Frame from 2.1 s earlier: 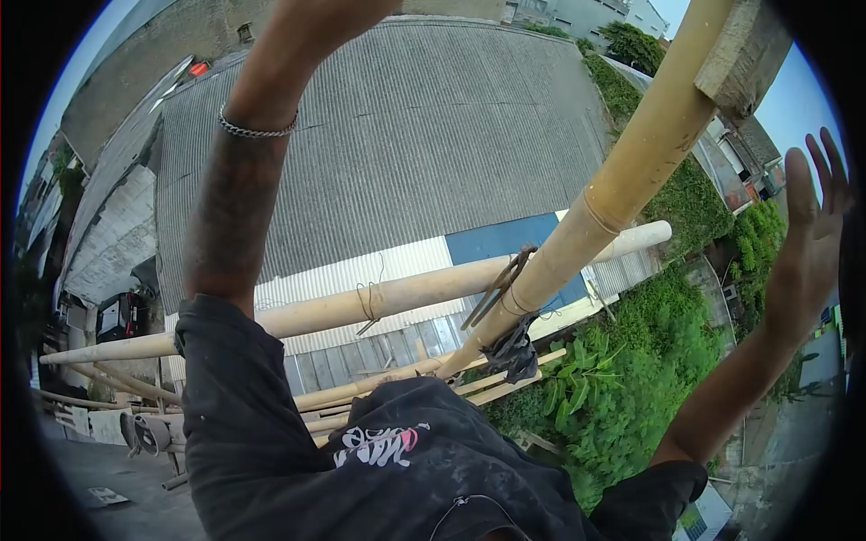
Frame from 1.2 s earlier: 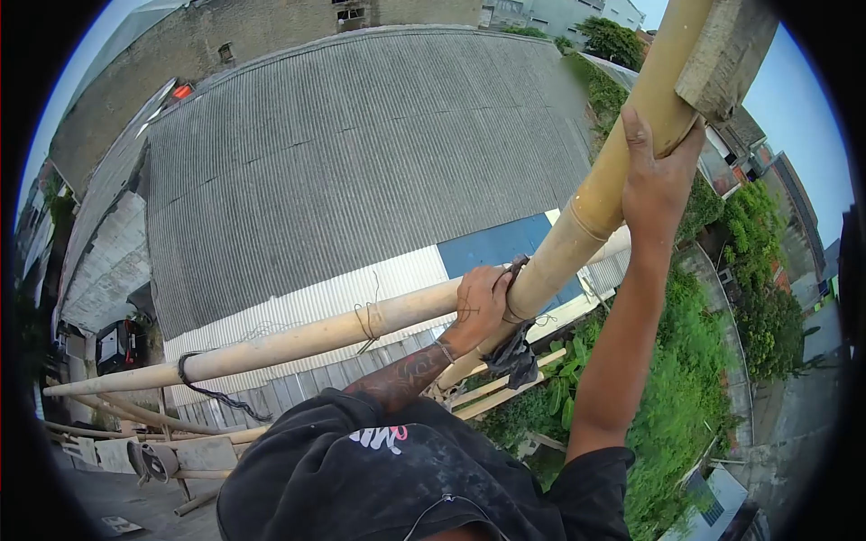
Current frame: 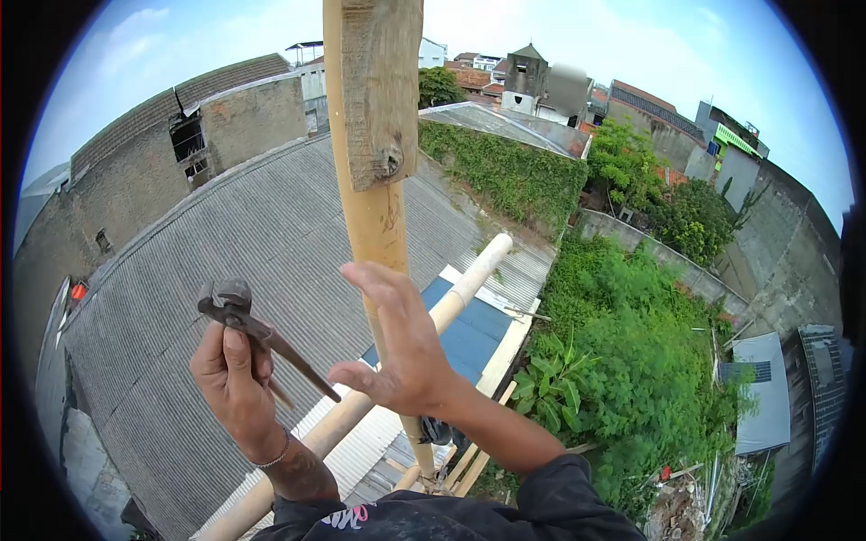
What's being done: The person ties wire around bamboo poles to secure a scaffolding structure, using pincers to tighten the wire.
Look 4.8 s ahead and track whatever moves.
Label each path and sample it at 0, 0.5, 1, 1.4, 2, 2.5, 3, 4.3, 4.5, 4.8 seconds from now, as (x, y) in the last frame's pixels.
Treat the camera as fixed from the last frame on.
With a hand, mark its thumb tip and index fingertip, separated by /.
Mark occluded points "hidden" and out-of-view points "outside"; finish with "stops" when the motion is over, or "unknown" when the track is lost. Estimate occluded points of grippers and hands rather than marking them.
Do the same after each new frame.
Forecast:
metal pincers: (265, 335) (604, 139) hidden hidden hidden hidden hidden hidden hidden hidden
left hand: (228, 332)/(257, 332) (497, 134)/(483, 100) (439, 74)/outside (417, 79)/outside stops
right hand: (329, 378)/(356, 267) (504, 289)/(507, 266) unknown

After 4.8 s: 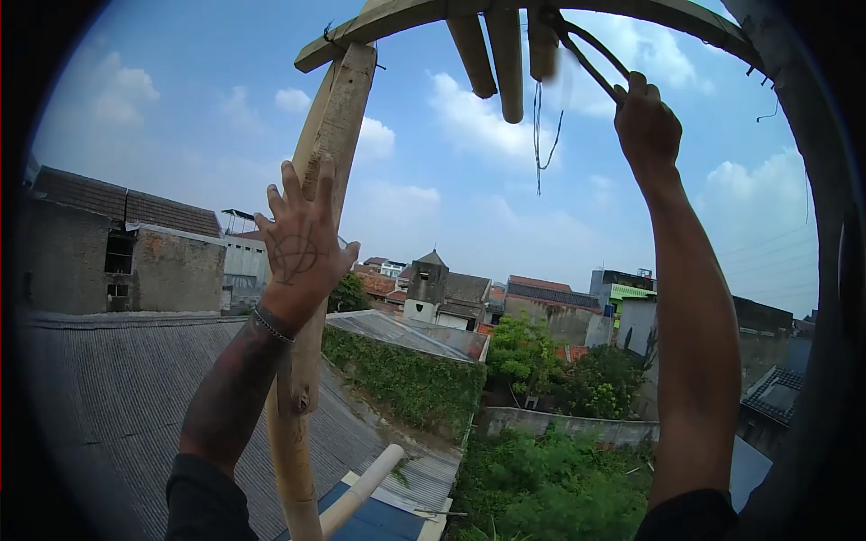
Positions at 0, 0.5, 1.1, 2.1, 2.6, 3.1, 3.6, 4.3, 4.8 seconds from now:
metal pincers: (593, 57) (601, 49) (555, 63) (603, 29) (609, 36) (562, 49) (543, 49) (538, 23) (550, 63)
thin looped tie wire: (544, 133) (579, 111) (639, 44) (665, 4) outside (584, 48) (489, 90) (456, 84) hidden
left hand: (341, 240)/(323, 162) (324, 243)/(323, 160) (366, 216)/(342, 135) (634, 73)/(593, 81) (328, 212)/(330, 132) (319, 212)/(322, 134) (475, 113)/(421, 89) (553, 35)/(539, 39) (576, 38)/(560, 52)
right hand: (619, 89)/(635, 88) (641, 72)/(641, 58) (552, 78)/(532, 108) (639, 70)/(656, 69) (647, 62)/(665, 62) (557, 66)/(562, 102) (539, 60)/(522, 91) (509, 110)/(561, 99) (531, 74)/(536, 103)

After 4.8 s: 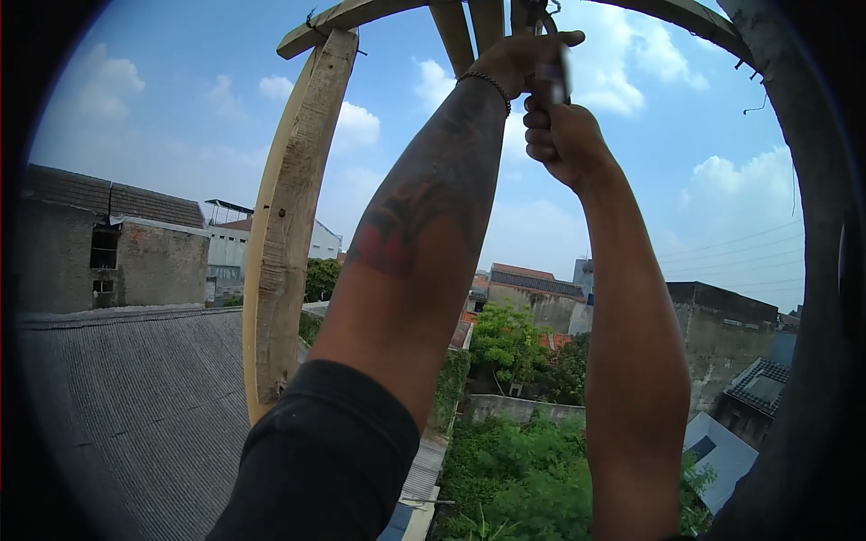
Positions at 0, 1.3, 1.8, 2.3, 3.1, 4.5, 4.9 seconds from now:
metal pincers: (551, 70) (544, 31) (553, 80) (544, 19) (546, 89) (553, 90) (552, 33)
thin looped tie wire: hidden (444, 62) (565, 67) (689, 103) (587, 120) (628, 92) (622, 93)
left hand: (579, 46)/(560, 57) (554, 63)/(536, 56) (557, 32)/(575, 51) (545, 49)/(535, 53) (564, 51)/(560, 66) (568, 63)/(552, 66) (559, 57)/(546, 61)
right hand: (532, 82)/(535, 112) (511, 112)/(533, 112) (546, 81)/(528, 88) (558, 2)/outside (572, 95)/(531, 111) (538, 92)/(525, 109) (518, 106)/(517, 116)

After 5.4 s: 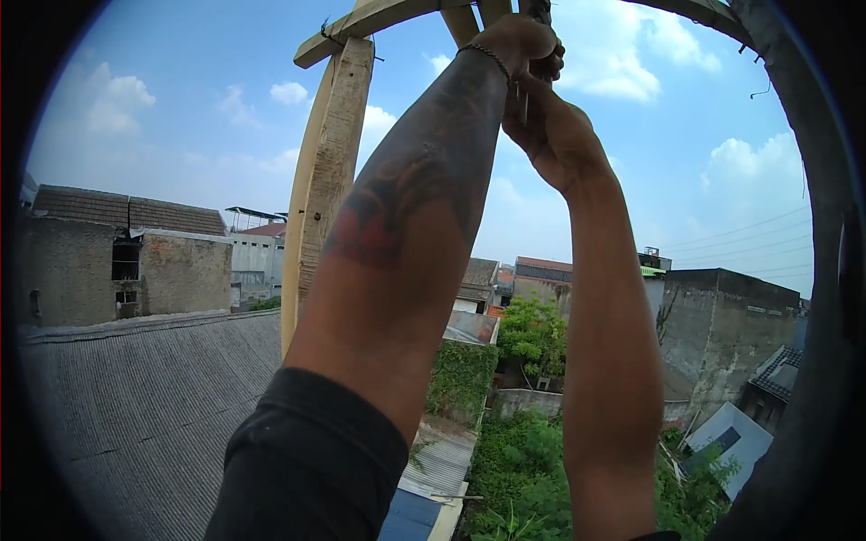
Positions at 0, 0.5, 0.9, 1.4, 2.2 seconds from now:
metal pincers: (533, 78) (544, 70) (522, 72) (523, 69) (521, 108)
thin looped tie wire: (609, 73) (600, 75) hidden hidden (575, 20)
left hand: (557, 45)/(560, 56) (555, 40)/(557, 52) (543, 45)/(533, 41) (546, 44)/(533, 35) (560, 81)/(526, 89)
right hand: (523, 76)/(508, 88) (535, 65)/(518, 68) (487, 87)/(504, 97) (499, 68)/(493, 84) (504, 149)/(487, 160)

